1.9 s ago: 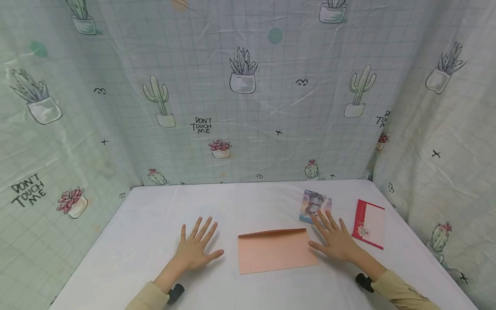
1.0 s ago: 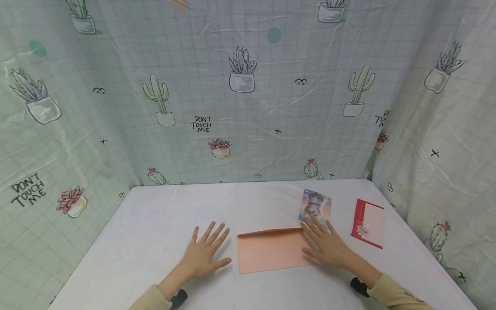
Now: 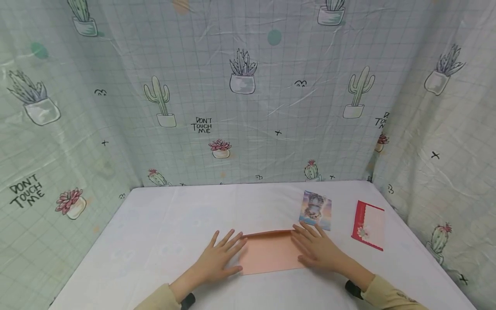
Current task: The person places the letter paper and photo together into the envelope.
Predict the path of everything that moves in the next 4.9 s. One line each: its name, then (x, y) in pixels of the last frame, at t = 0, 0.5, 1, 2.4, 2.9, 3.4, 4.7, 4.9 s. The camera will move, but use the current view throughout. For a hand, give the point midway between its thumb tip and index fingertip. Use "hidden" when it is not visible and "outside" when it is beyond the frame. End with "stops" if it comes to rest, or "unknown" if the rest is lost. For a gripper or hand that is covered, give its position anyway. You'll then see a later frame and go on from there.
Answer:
right hand: (293, 247) (293, 248) (293, 247) (285, 237) unknown

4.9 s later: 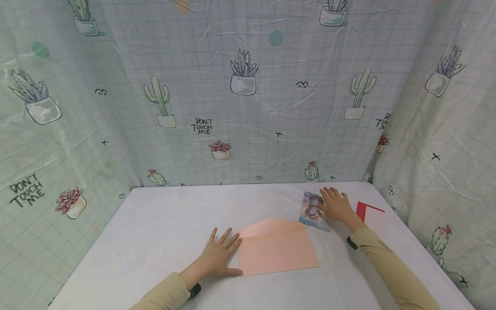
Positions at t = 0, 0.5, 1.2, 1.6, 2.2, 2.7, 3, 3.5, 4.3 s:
right hand: (318, 198) (316, 197) (314, 200) (315, 200) (321, 201) (325, 196) (331, 197) (342, 203) (346, 206)

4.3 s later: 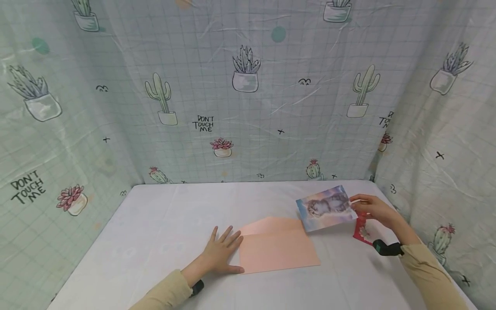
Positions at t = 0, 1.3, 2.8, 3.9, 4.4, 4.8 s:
pastel blue and purple photo: (326, 208) (303, 211) (282, 222) (274, 228) stops
right hand: (350, 204) (323, 206) (297, 211) (288, 213) (289, 214) (292, 217)

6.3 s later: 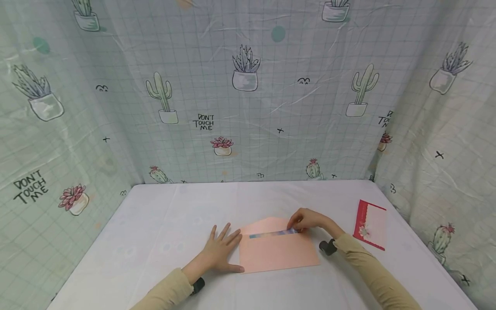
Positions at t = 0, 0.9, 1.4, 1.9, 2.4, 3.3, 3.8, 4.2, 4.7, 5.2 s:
right hand: (290, 230) (295, 230) (296, 230) (300, 230) (314, 225) (350, 215) (367, 206) (371, 206) (368, 211) (367, 212)

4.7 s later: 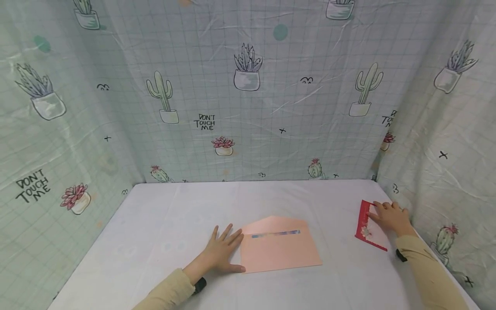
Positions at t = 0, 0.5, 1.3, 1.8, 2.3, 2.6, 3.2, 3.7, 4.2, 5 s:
red-bordered floral letter paper: (373, 225) (370, 225) (367, 225) (368, 224) (356, 235) (356, 235) (355, 235) (354, 235) (356, 234) (363, 231)
right hand: (371, 211) (370, 212) (374, 211) (377, 205) (374, 207) (368, 218) (363, 225) (364, 225) (366, 222) (381, 213)

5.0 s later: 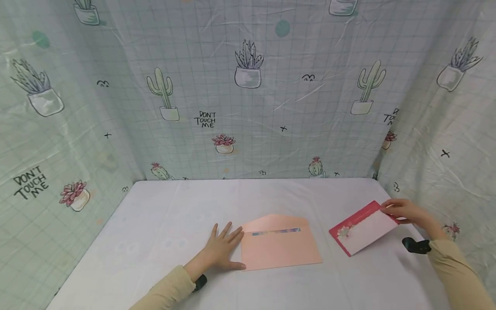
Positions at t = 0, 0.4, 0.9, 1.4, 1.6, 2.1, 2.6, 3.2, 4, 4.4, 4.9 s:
red-bordered floral letter paper: (363, 228) (361, 221) (352, 208) (331, 211) (328, 213) (326, 212) (318, 212) (306, 215) (290, 223) (283, 226) (276, 228)
right hand: (382, 210) (381, 208) (381, 203) (357, 204) (352, 204) (347, 200) (338, 196) (324, 199) (308, 207) (299, 210) (293, 213)

